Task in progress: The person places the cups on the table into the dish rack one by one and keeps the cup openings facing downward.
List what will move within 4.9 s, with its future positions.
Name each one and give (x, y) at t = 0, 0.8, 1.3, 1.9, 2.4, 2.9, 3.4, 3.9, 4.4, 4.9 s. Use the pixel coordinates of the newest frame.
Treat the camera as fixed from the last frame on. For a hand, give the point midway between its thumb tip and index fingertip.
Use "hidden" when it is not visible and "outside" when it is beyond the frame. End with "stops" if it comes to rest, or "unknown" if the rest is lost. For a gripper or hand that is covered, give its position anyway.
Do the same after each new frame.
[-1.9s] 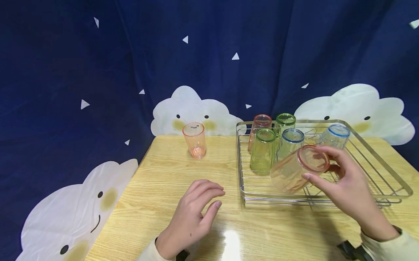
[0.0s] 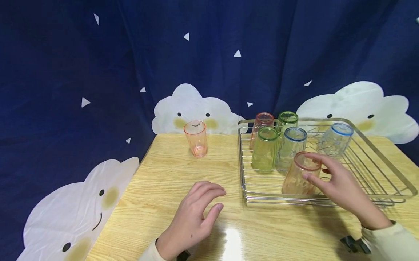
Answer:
left hand: (225, 199) (223, 198) (224, 196) (220, 190) (206, 166) (193, 157) (185, 151) (186, 137) (195, 135) (199, 136)
right hand: (303, 165) (311, 165) (312, 173) (298, 186) (299, 187) (298, 187) (296, 188) (296, 190) stops

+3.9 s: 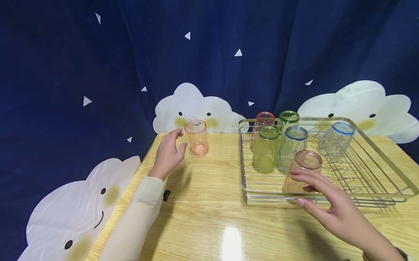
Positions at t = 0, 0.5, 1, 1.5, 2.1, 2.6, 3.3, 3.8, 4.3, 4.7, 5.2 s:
translucent pink cup: (198, 138) (198, 138) (197, 138) (196, 139) (192, 141) (192, 141) (199, 133) (205, 135) (206, 133) (210, 135) (219, 145)
left hand: (187, 136) (196, 134) (200, 135) (201, 144) (198, 147) (196, 145) (200, 140) (205, 145) (204, 147) (207, 151) (212, 163)
right hand: (296, 189) (292, 189) (294, 191) (294, 195) (294, 199) (294, 198) (294, 196) (293, 195) (291, 194) (290, 193) (291, 188)

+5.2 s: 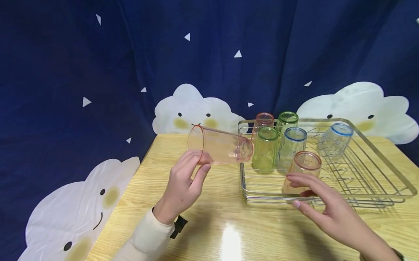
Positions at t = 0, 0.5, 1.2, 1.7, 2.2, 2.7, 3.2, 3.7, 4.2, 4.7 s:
translucent pink cup: (220, 146) (231, 154) (260, 173) (262, 176) (268, 178) (280, 163) (283, 162) (284, 168) (280, 167) (279, 168)
left hand: (212, 164) (222, 173) (243, 194) (245, 196) (247, 199) (235, 185) (231, 182) (227, 184) (227, 186) (227, 188)
right hand: (291, 189) (293, 179) (294, 174) (289, 179) (292, 177) (306, 164) (305, 162) (300, 160) (290, 160) (286, 160)

